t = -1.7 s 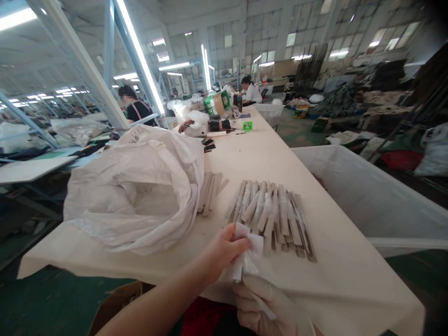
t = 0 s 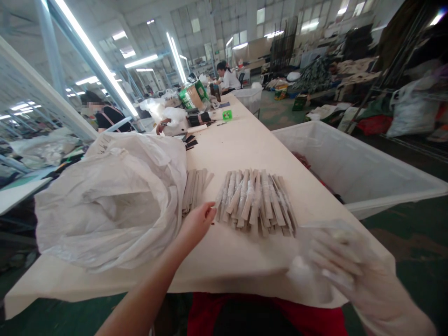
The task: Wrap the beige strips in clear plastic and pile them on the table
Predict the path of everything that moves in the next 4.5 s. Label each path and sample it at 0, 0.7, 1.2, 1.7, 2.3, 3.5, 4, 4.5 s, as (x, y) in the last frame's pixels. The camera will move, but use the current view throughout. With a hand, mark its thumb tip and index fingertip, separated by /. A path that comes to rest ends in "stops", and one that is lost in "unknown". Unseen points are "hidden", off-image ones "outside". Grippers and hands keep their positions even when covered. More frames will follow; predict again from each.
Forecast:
bunch of clear plastic wrapping strips: hidden hidden hidden hidden (301, 232) (286, 234) (291, 234) (292, 234)
beige strip: hidden hidden hidden (216, 218) (266, 244) (279, 216) (268, 206) (261, 198)
beige strip: hidden hidden hidden (214, 216) (251, 235) (254, 224) (249, 215) (254, 212)
beige strip: hidden hidden hidden (213, 213) (248, 230) (249, 220) (244, 214) (249, 211)
left hand: (213, 211)/(214, 206) (200, 194)/(195, 190) (197, 190)/(194, 189) (224, 218)/(221, 229) (252, 251)/(250, 252) (257, 241)/(252, 245) (259, 226)/(256, 232) (264, 221)/(261, 221)

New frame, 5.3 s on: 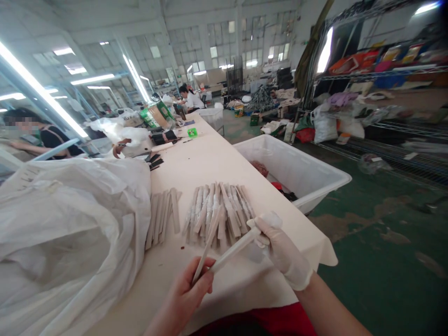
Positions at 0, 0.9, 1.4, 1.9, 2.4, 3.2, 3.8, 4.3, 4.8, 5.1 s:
bunch of clear plastic wrapping strips: (266, 231) (269, 239) (252, 258) (256, 241) (239, 256) (255, 246) (259, 233) (257, 238) (263, 233) (254, 242)
beige strip: (232, 250) (228, 250) (232, 250) (238, 247) (250, 238) (223, 216) hidden hidden hidden hidden
beige strip: (207, 247) (224, 245) (231, 248) (211, 245) (225, 237) (216, 200) (222, 209) (238, 218) (238, 244) (243, 246)
left hand: (212, 271)/(213, 267) (211, 268)/(212, 264) (221, 267)/(223, 263) (219, 258)/(214, 271) (221, 255)/(217, 269) (214, 217)/(219, 212) (225, 224)/(229, 226) (238, 239)/(238, 244) (221, 265)/(229, 280) (228, 262)/(235, 284)
right hand: (256, 221)/(257, 228) (256, 227)/(251, 234) (236, 250)/(233, 249) (247, 231)/(234, 226) (243, 232)/(235, 232) (250, 229)/(241, 235) (254, 218)/(243, 219) (248, 228)/(250, 240) (260, 217)/(262, 231) (240, 243)/(240, 249)

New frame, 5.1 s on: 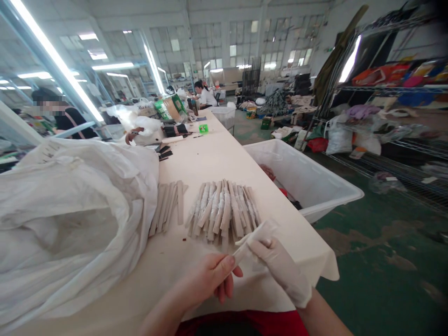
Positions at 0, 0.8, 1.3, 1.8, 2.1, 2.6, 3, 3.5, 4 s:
bunch of clear plastic wrapping strips: (260, 243) (252, 256) (258, 243) (257, 252) (246, 246) (252, 232) (263, 235) (247, 251) (239, 262)
beige strip: (249, 245) (248, 234) (207, 202) (200, 209) hidden hidden hidden hidden hidden
beige strip: (181, 202) (181, 202) (181, 202) (181, 202) (177, 201) (185, 219) (223, 239) (237, 242) (246, 242)
left hand: (233, 258)/(237, 281) (228, 254)/(222, 269) (197, 226)/(199, 240) (193, 211)/(190, 214) (184, 207)/(181, 207) (185, 216)/(188, 213) (194, 254)/(199, 251) (211, 256)/(215, 249) (217, 257)/(215, 250)
right hand: (247, 242)/(245, 248) (249, 233)/(236, 230) (259, 230)/(249, 225) (255, 234)/(246, 240) (242, 243)/(239, 233) (247, 226)/(244, 229) (265, 221)/(262, 236) (237, 243)/(236, 253) (238, 241)/(223, 240)

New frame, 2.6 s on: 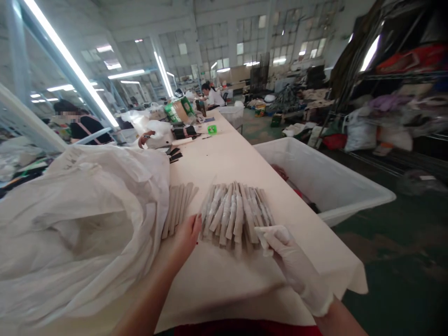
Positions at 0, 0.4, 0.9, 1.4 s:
bunch of clear plastic wrapping strips: (271, 240) (284, 243) (267, 261) (258, 273)
beige strip: (198, 222) (240, 246) (255, 250) (265, 250)
left hand: (198, 218)/(201, 215) (209, 260)/(214, 257) (227, 264)/(230, 255) (233, 265)/(231, 256)
right hand: (266, 233)/(262, 235) (286, 228)/(283, 244) (255, 251)/(254, 262) (257, 249)/(240, 247)

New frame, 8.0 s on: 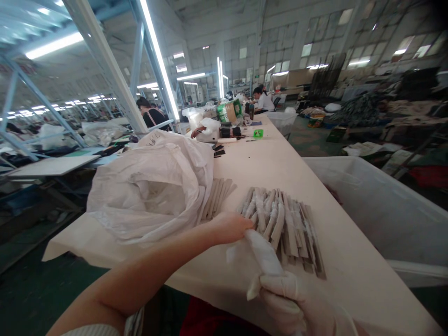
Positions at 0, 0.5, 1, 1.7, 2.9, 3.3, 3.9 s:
bunch of clear plastic wrapping strips: (262, 259) (267, 262) (295, 250) (295, 259) (281, 301) (280, 297) (281, 270)
left hand: (242, 231)/(247, 236) (250, 247)/(262, 250) (244, 237)/(247, 242) (246, 239)/(248, 242) (270, 257)/(272, 254) (261, 246)/(264, 242) (229, 231)/(231, 231)
right hand: (260, 278)/(260, 297) (263, 289)/(268, 311) (313, 268)/(306, 286) (306, 257)/(295, 271) unknown

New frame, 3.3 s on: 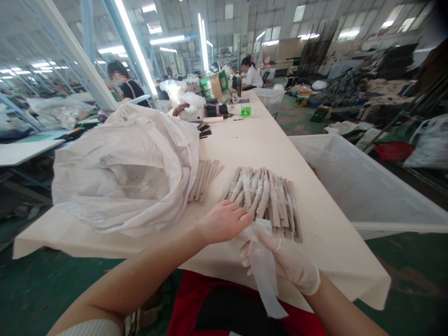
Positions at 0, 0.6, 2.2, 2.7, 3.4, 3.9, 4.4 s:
bunch of clear plastic wrapping strips: (262, 264) (263, 241) (254, 256) (253, 250) (255, 260) (294, 252) (345, 245)
left hand: (245, 222)/(248, 218) (214, 212)/(217, 211) (242, 232)/(247, 217) (240, 246)/(249, 232) (233, 239)/(241, 237) (239, 237)/(246, 247) (241, 225)/(241, 238)
right hand: (257, 230)/(242, 246) (256, 227)/(253, 226) (243, 218)/(247, 234) (242, 228)/(245, 238) (258, 277)/(264, 309) (309, 234)/(306, 233) (386, 231)/(357, 237)

